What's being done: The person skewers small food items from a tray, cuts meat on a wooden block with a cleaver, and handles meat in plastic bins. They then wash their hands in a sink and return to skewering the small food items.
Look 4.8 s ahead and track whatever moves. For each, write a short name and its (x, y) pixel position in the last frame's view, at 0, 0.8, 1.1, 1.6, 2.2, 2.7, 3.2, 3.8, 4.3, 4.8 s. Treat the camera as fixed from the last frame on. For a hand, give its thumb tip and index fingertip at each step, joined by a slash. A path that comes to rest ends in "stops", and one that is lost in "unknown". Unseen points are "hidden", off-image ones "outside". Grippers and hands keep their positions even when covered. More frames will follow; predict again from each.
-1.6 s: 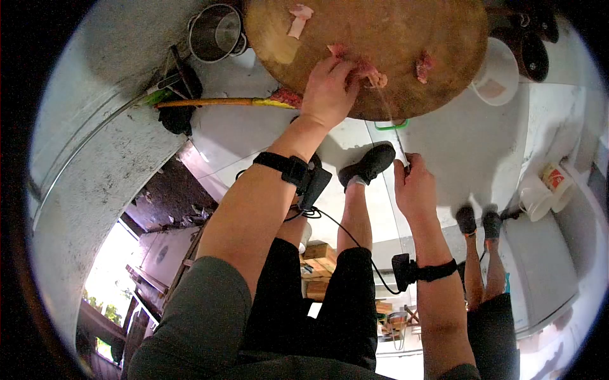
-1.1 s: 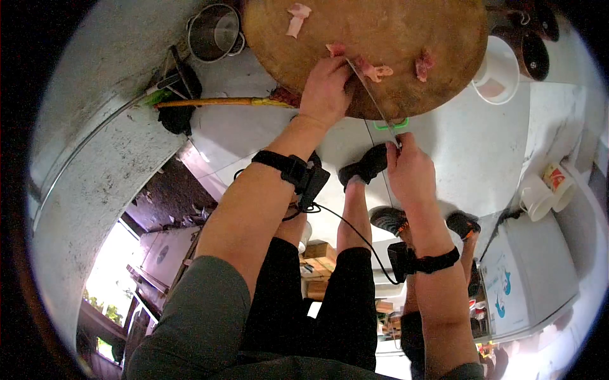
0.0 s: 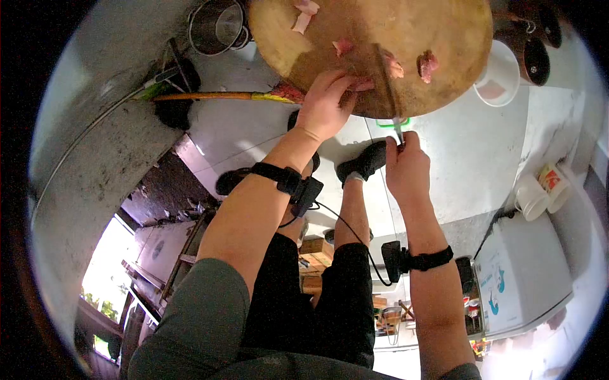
steel cleaver with red handle: (389, 95) (375, 110) (372, 107) (364, 95) (354, 94) (354, 90) (365, 70) (468, 88) (449, 94) (411, 94)
handful of raw meat pieces: (371, 76) (373, 76) (373, 75) (373, 72) (373, 71) (375, 71) (380, 64) (383, 65) (395, 66) (355, 58)
left hand: (355, 92)/(352, 74) (353, 89)/(358, 77) (356, 87)/(359, 78) (360, 87)/(361, 75) (359, 85)/(359, 70) (360, 84)/(361, 73) (359, 86)/(359, 69) (335, 23)/(320, 4) (400, 76)/(380, 48) (362, 50)/(353, 41)
right hand: (390, 139)/(399, 139) (373, 156)/(382, 157) (371, 157)/(381, 158) (370, 148)/(380, 146) (370, 149)/(380, 149) (370, 145)/(379, 144) (372, 117)/(383, 118) (434, 119)/(436, 127) (413, 122)/(414, 133) (358, 130)/(365, 132)

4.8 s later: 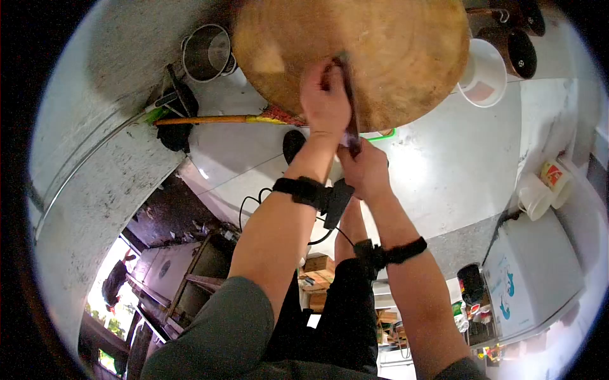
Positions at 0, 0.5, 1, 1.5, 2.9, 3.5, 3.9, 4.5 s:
steel cleaver with red handle: (348, 103) (385, 55) (520, 51) hidden hidden hidden hidden hidden
handful of raw meat pieces: (332, 76) (297, 79) (199, 159) hidden (527, 377) (546, 362) (549, 355) (550, 346)
left hand: (337, 67)/(328, 60) (276, 57)/(289, 64) (166, 41)/(155, 132) unknown
right hand: (341, 145)/(349, 147) (398, 106)/(412, 99) (440, 257)/(449, 248) (424, 356)/(421, 350) (393, 344)/(390, 343) (423, 361)/(421, 363) (451, 361)/(449, 361) (438, 361)/(437, 361)

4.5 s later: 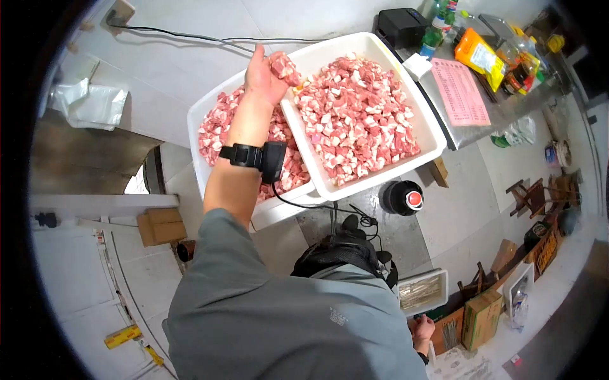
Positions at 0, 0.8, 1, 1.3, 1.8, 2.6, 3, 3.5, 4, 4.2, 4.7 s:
left hand: (260, 45)/(286, 49) (297, 52)/(326, 61) (304, 54)/(333, 63) (325, 63)/(351, 71) (524, 108)/(528, 121) (591, 119)/(592, 128) (594, 112)/(595, 118) (589, 85)/(591, 90) (580, 69)/(582, 73) (578, 65)/(580, 69) (565, 59)/(567, 62)
right hand: (425, 312)/(421, 314) (427, 300)/(426, 304) (426, 300)/(425, 303) (435, 300)/(433, 302) (478, 292)/(476, 295) (521, 278)/(519, 281) (546, 238)/(546, 240) (598, 167)/(596, 168) (597, 127)/(596, 128) (593, 107)/(591, 107) (574, 66)/(573, 65)

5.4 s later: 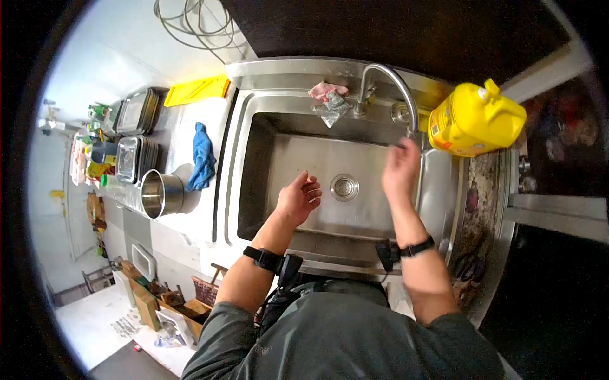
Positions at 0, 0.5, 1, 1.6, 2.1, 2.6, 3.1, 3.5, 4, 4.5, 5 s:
curved steel faucet spout: (394, 78) (349, 96) (356, 100) stops
left hand: (305, 169)/(311, 180) (310, 162)/(315, 172) (311, 166)/(317, 175) (346, 140)/(354, 144) (353, 146)/(360, 147) (363, 156)/(366, 156) (358, 154)/(367, 149) (353, 155)/(355, 160) (342, 142)/(347, 148) (328, 161)/(332, 165) (333, 151)/(341, 159)
right hand: (390, 144)/(403, 133) (348, 139)/(348, 132) (379, 101)/(376, 86) (347, 171)/(348, 153) (352, 149)/(338, 146) (359, 144)/(348, 149) (357, 141)/(355, 145) (359, 149)/(359, 146) (388, 135)/(389, 126) (381, 100)/(383, 97) (360, 134)/(354, 135)

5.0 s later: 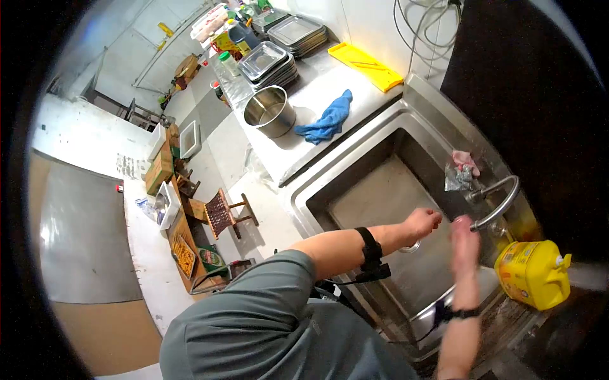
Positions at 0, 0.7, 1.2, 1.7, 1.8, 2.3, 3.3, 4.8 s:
left hand: (440, 212)/(438, 222) (415, 224)/(418, 235) (393, 226)/(398, 235) (384, 249)/(385, 244) (370, 241)/(366, 240) (302, 226)/(311, 227) (125, 256)/(127, 254) (163, 269)/(163, 268)
right hand: (468, 217)/(462, 214) (423, 219)/(413, 215) (396, 225)/(388, 218) (397, 242)/(393, 236) (393, 247)/(388, 247) (354, 241)/(360, 233) (187, 146)/(191, 143) (179, 230)/(182, 231)

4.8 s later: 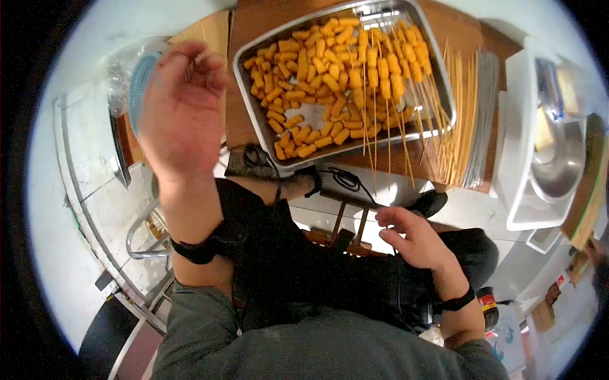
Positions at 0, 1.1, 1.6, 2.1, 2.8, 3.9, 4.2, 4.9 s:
bamboo skewer of small sausages: (385, 85) (385, 85) (385, 85) (385, 85) (378, 89) (355, 107) (353, 112) (353, 112)
bamboo skewer of small sausages: (359, 84) (359, 84) (359, 84) (359, 84) (359, 84) (359, 84) (361, 85) (340, 119)
left hand: (172, 64)/(190, 49) outside outside (293, 151)/(302, 154) (313, 137)/(316, 124) (298, 137)/(304, 122) (297, 127)/(305, 120) (285, 121)/(292, 112)
right hand: (384, 233)/(383, 214) (444, 288)/(455, 266) (398, 264)/(410, 241) (403, 195)/(411, 188) (396, 162)/(403, 153) (377, 124)/(392, 125) (374, 120)/(388, 119) (485, 134)/(489, 132)

